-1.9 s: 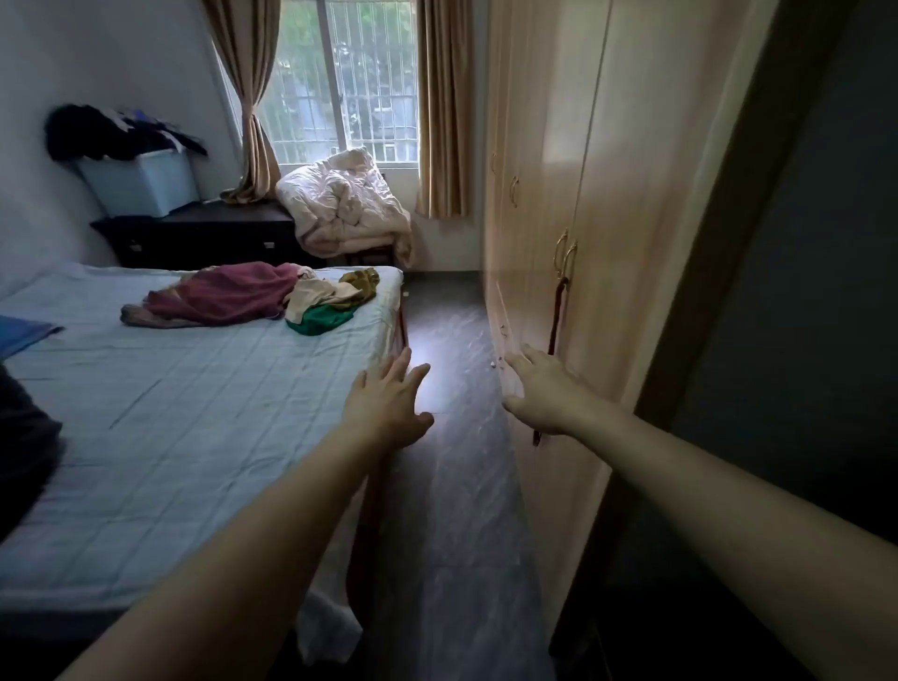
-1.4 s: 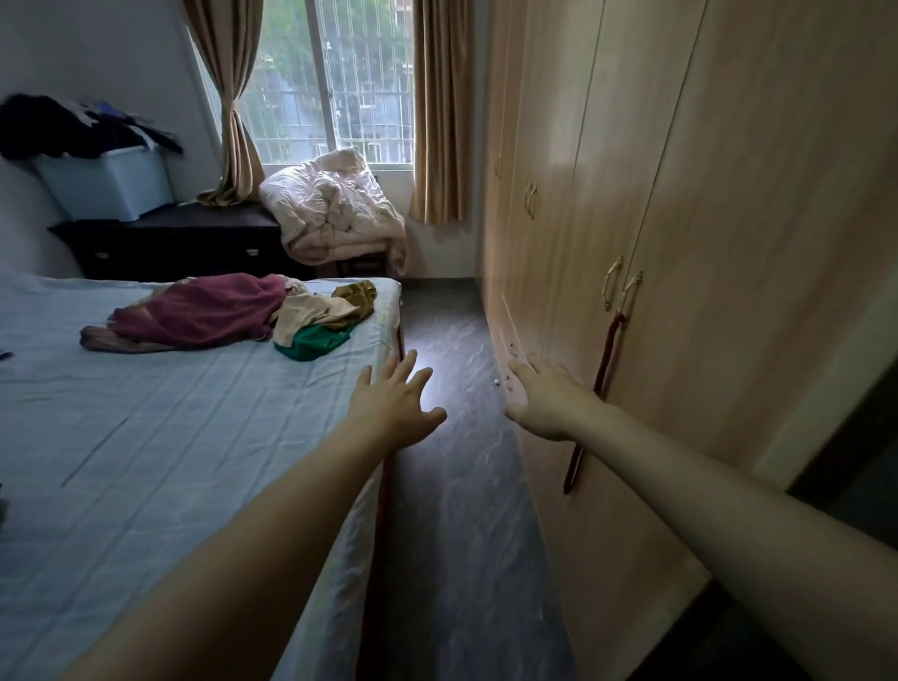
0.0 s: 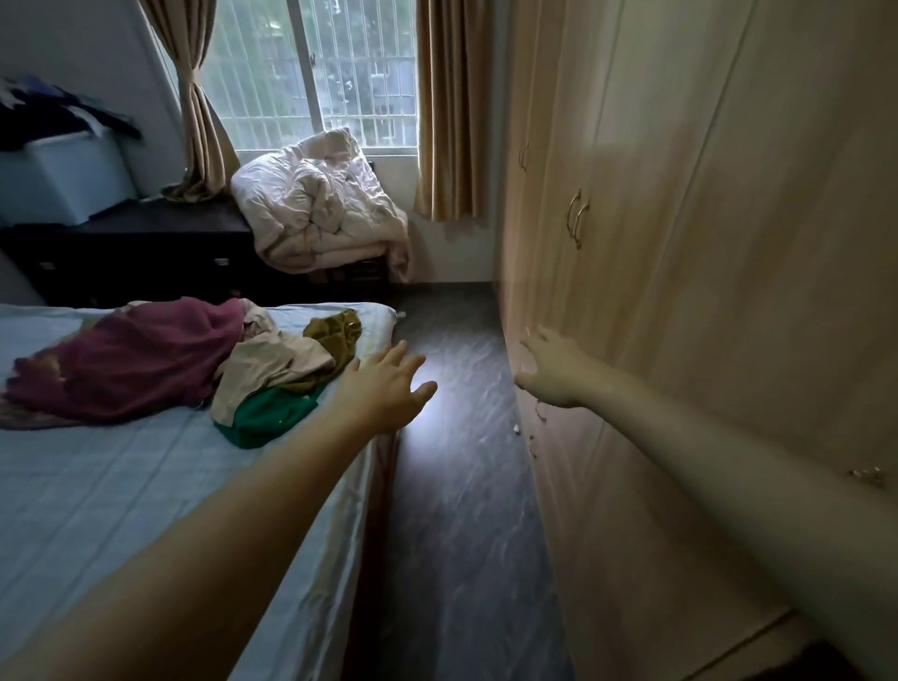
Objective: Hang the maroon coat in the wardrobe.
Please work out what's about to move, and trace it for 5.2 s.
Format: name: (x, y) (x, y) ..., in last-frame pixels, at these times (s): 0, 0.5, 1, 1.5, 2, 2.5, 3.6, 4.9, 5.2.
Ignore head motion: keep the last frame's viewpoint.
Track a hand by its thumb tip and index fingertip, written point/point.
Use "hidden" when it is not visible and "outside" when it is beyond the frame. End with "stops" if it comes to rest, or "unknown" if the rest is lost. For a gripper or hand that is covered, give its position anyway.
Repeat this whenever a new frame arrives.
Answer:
left hand: (433, 378)/(422, 348) (391, 295)/(399, 263) (407, 260)/(404, 247) (443, 222)/(433, 212) (436, 211)/(430, 201) (421, 186)/(417, 179) (377, 194)/(368, 191) (281, 243)/(267, 247) (271, 255)/(258, 262)
right hand: (514, 372)/(525, 329) (460, 284)/(468, 257) (455, 257)/(463, 237) (469, 204)/(477, 206) (459, 195)/(465, 194) (443, 177)/(449, 174) (394, 185)/(391, 182) (290, 226)/(277, 229) (274, 236)/(258, 241)

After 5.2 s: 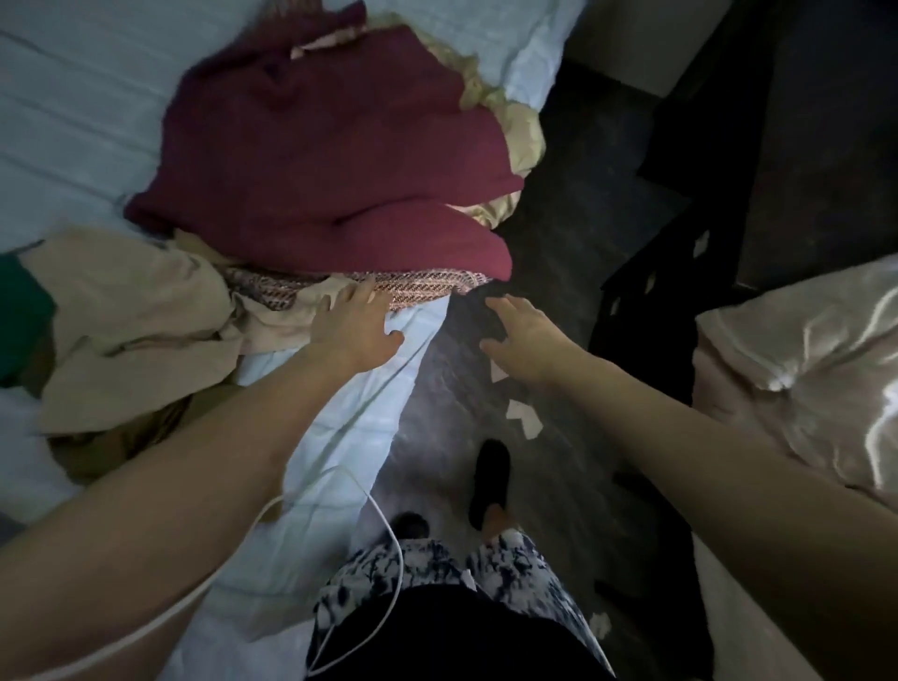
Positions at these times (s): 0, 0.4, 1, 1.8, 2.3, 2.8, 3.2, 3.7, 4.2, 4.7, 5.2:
maroon coat on a teal hanger: (337, 157) (337, 157) (337, 157) (337, 157) (337, 157) (337, 157) (330, 155) (356, 136) (344, 164) (325, 198) (466, 362)
left hand: (397, 329)/(387, 293) (418, 269)/(394, 241) (349, 218)/(317, 206) (308, 238)/(275, 244) (277, 230)/(255, 256) (250, 225)/(240, 258) (267, 194)/(236, 201) (319, 113)/(326, 132) (269, 269)/(242, 279) (367, 398)/(360, 403) outside
right hand: (483, 343)/(489, 296) (495, 259)/(484, 218) (404, 167)/(380, 134) (325, 183)/(291, 168) (346, 193)/(302, 191) (346, 205)/(301, 207) (242, 154)/(237, 150) (268, 122)/(253, 111) (304, 110)/(293, 154) (270, 67)/(302, 96) (220, 303)/(287, 439)

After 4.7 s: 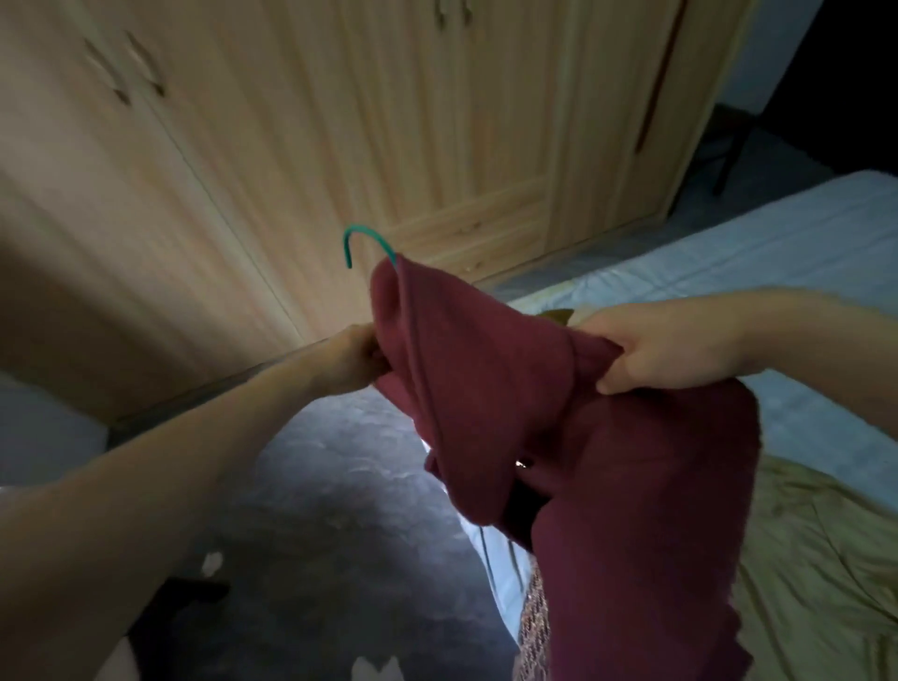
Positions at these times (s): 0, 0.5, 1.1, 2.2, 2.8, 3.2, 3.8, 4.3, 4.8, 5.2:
maroon coat on a teal hanger: (603, 484) (350, 369) outside outside (44, 149) (100, 164) (73, 144) (63, 147) (129, 160) (211, 142)
right wooden wardrobe door: (260, 140) (260, 140) (260, 140) (260, 140) (260, 140) (260, 140) outside outside outside outside
left hand: (395, 360)/(400, 363) (94, 280)/(125, 282) outside outside outside (26, 93)/(43, 95) (7, 66)/(22, 69) (13, 61)/(33, 61) (78, 67)/(101, 71) (163, 50)/(181, 55)
right hand: (603, 387)/(560, 388) (369, 227)/(326, 228) outside outside (42, 57)/(70, 60) (99, 53)/(119, 67) (136, 46)/(129, 41) (144, 72)/(137, 56) (206, 81)/(197, 68) (275, 78)/(261, 72)

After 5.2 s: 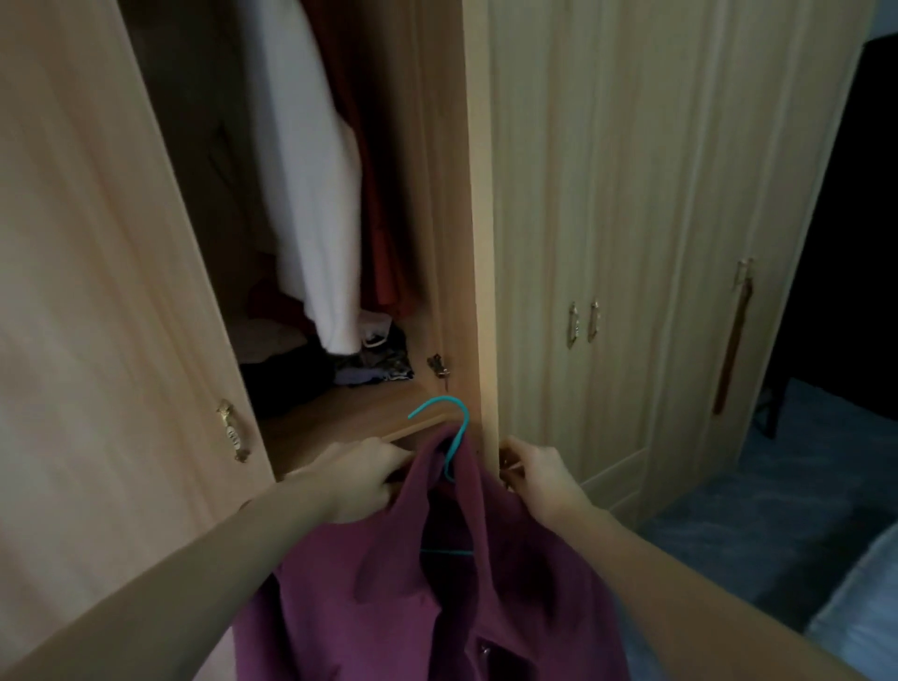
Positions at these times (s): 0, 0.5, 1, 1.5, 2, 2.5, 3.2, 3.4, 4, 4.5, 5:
maroon coat on a teal hanger: (428, 590) (556, 547) (533, 538) (463, 634) (289, 620) (250, 543) (279, 495) (275, 513) outside outside outside
right wooden wardrobe door: (470, 274) (506, 259) (497, 303) stops
left wooden wardrobe door: (98, 351) (98, 351) (98, 351) (98, 351) (98, 351) (98, 351) (61, 374) (55, 382) outside outside outside
left hand: (400, 481)/(418, 479) (516, 450)/(524, 445) (496, 448)/(500, 436) (383, 497)/(391, 475) (226, 504)/(240, 491) (226, 464)/(231, 470) (227, 435)/(231, 433) (223, 455)/(225, 453) (61, 634)/(69, 626) outside outside
right hand: (509, 474)/(495, 471) (606, 436)/(578, 417) (618, 473)/(608, 451) (479, 495)/(482, 482) (320, 488)/(322, 469) (300, 465)/(299, 457) (324, 453)/(331, 453) (326, 463)/(336, 462) (326, 620)/(338, 613) outside outside

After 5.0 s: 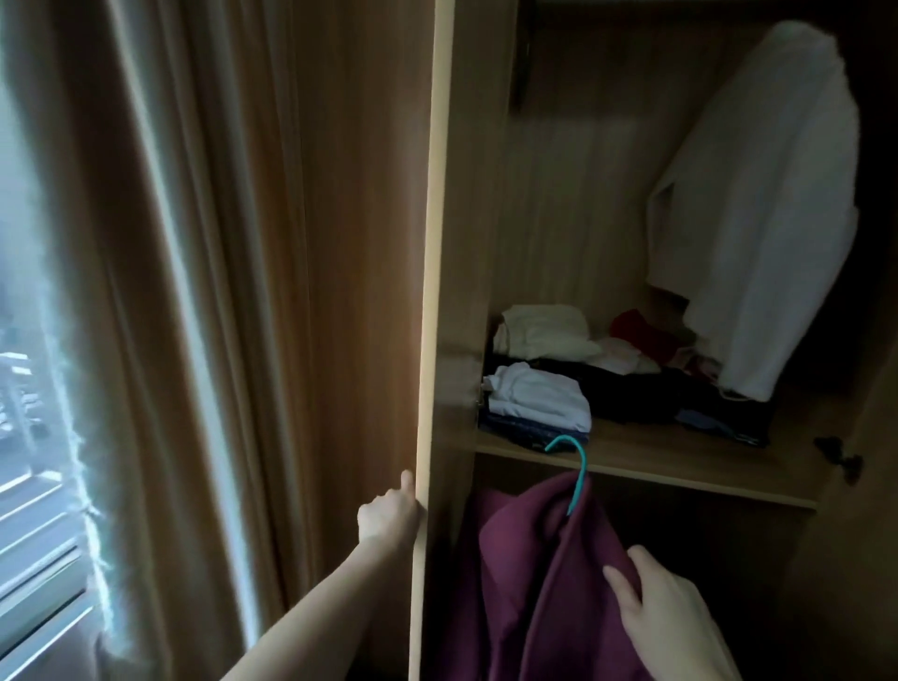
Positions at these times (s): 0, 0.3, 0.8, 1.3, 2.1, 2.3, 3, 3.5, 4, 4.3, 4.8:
maroon coat on a teal hanger: (540, 597) (538, 652) (630, 623) (741, 469) (751, 274) (733, 258) (753, 166) (815, 149) (856, 160) (855, 138) (843, 150)
left wooden wardrobe door: (449, 344) (362, 386) stops
left hand: (401, 503)/(403, 465) (424, 590)/(415, 600) (609, 519)/(630, 472) (697, 361)/(714, 344) (712, 185)/(723, 175) (701, 170)/(709, 163) (726, 68)/(733, 51) (790, 58)/(790, 57) (834, 65)/(834, 53) (841, 13)/(850, 3) (807, 57)/(803, 54)
right hand: (603, 558)/(615, 564) (582, 561)/(598, 571) (692, 529)/(701, 525) (800, 390)/(798, 354) (813, 192)/(818, 193) (794, 167)/(795, 164) (795, 49)/(798, 40) (848, 49)/(853, 47) (890, 48)/(897, 37) outside (872, 35)/(878, 32)

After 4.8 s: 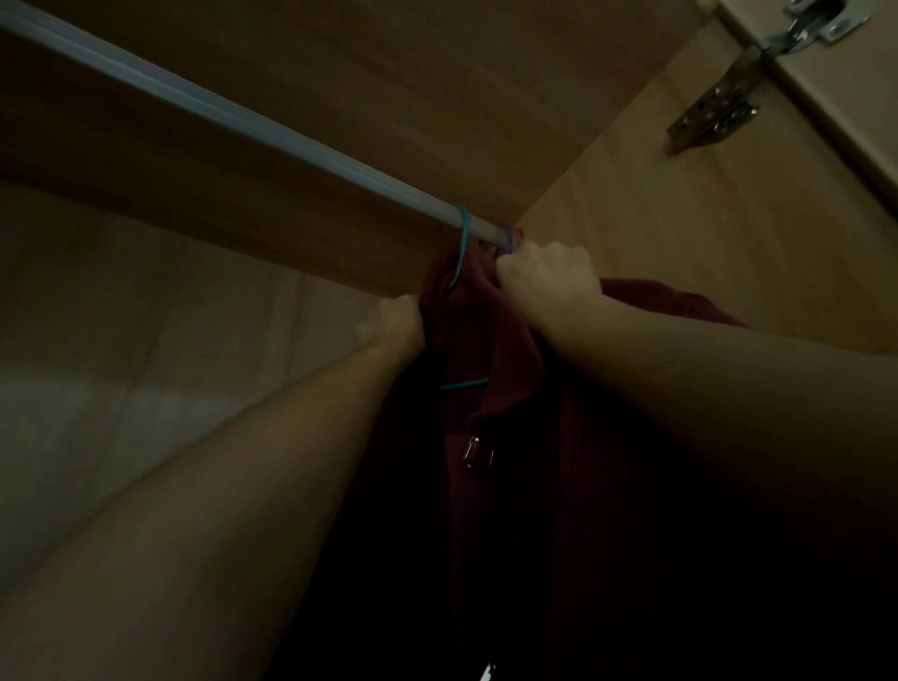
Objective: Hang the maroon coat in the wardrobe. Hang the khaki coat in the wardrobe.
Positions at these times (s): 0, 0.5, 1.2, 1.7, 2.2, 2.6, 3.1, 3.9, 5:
maroon coat on a teal hanger: (533, 484) (540, 516) outside outside outside outside outside hidden hidden
left hand: (418, 318)/(412, 319) (433, 353)/(416, 328) outside unknown
right hand: (510, 260)/(512, 268) (513, 285)/(519, 272) (551, 640)/(579, 491) unknown

